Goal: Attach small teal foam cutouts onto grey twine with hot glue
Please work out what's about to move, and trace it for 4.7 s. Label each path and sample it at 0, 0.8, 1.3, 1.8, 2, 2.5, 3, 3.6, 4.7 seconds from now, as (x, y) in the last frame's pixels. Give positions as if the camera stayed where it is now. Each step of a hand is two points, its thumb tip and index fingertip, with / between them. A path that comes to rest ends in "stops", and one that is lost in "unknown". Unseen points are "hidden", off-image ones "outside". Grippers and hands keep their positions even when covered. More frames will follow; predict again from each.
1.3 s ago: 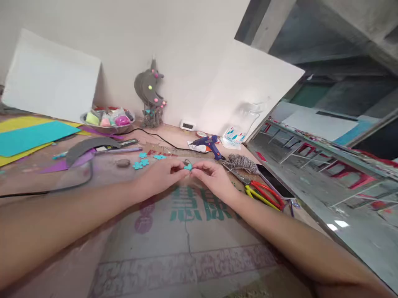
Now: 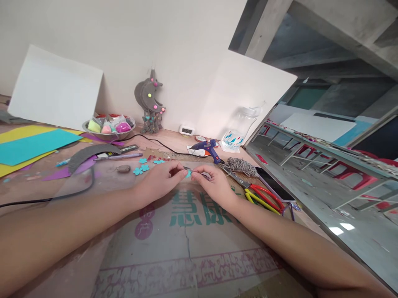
short piece of grey twine: (188, 169) (189, 169) (189, 168) (176, 172) (178, 169) (180, 166) (184, 168) (183, 170) (191, 172)
left hand: (186, 171)/(182, 178) (187, 170)/(187, 176) (188, 167)/(187, 177) (170, 152)/(169, 160) (169, 151)/(168, 162) (178, 158)/(180, 160) (186, 172)/(185, 176) (184, 168)/(183, 171) (184, 166)/(182, 170)
right hand: (193, 174)/(193, 177) (191, 175)/(190, 179) (192, 174)/(190, 178) (192, 175)/(191, 178) (193, 173)/(192, 177) (197, 168)/(196, 174) (195, 171)/(193, 177) (203, 162)/(203, 172) (197, 168)/(194, 174)

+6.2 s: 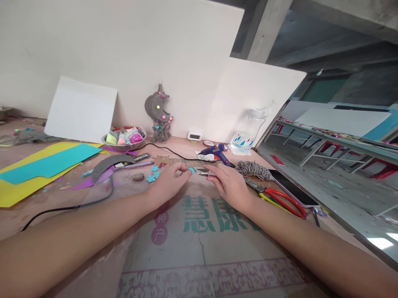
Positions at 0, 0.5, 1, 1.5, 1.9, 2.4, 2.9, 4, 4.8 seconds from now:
small teal foam cutout: (192, 170) (193, 171) (193, 171) (194, 171) (196, 175) (197, 176) (197, 176) (195, 172) (195, 175)

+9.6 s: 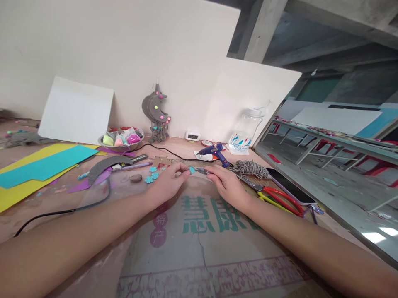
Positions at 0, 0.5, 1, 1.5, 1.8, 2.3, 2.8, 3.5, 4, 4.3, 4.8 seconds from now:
small teal foam cutout: (192, 171) (193, 170) (193, 171) (193, 172) (193, 171) (197, 174) (197, 176) (197, 184) (197, 184) (196, 177) (193, 173)
short piece of grey twine: hidden hidden hidden hidden hidden hidden (197, 171) (198, 178) (194, 190) (192, 186) (191, 183)
left hand: (189, 171)/(189, 175) (190, 172)/(189, 176) (189, 172)/(189, 175) (190, 172)/(189, 177) (190, 172)/(189, 177) (193, 176)/(192, 180) (196, 179)/(192, 185) (196, 177)/(198, 177) (196, 180)/(196, 186) (193, 174)/(192, 178) (192, 172)/(189, 177)
right hand: (208, 174)/(202, 170) (209, 174)/(203, 170) (208, 175)/(202, 170) (208, 175)/(201, 171) (208, 174)/(203, 170) (209, 171)/(205, 161) (200, 177)/(199, 177) (200, 180)/(201, 184) (207, 171)/(207, 180) (228, 153)/(226, 154) (213, 159)/(218, 159)

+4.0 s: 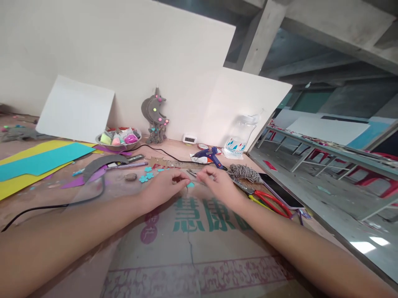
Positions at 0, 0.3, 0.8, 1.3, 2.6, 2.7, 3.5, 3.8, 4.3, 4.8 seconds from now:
small teal foam cutout: (190, 185) (189, 178) (187, 174) (185, 173) stops
short piece of grey twine: (187, 190) (185, 186) (184, 184) stops
blue hot glue gun: (209, 154) (209, 154) (209, 153) (218, 139) (210, 183) stops
left hand: (189, 181)/(189, 186) (187, 175)/(186, 179) (186, 172)/(183, 177) (183, 169)/(180, 175) stops
right hand: (200, 172)/(200, 181) (221, 156)/(220, 157) (208, 162)/(213, 162) (211, 148)/(211, 147) (205, 189)/(208, 186) (205, 189)/(208, 185) (205, 190)/(206, 181) (205, 190)/(206, 182) stops

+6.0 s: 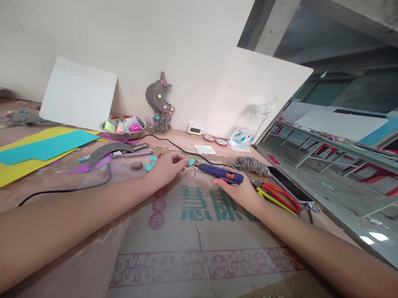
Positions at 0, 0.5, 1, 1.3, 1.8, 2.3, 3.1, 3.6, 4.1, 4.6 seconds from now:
short piece of grey twine: (190, 172) (191, 171) (191, 174) (191, 171) (192, 170) (197, 173) stops
blue hot glue gun: (221, 173) (238, 156) (215, 144) stops
right hand: (214, 180)/(214, 174) (229, 162)/(225, 168) (212, 147)/(214, 144) (222, 141)/(226, 136) (195, 175)/(193, 164) (202, 168)/(202, 163) (229, 147)/(229, 164) (204, 166)/(200, 172) (198, 172)/(199, 175) (223, 151)/(224, 160)

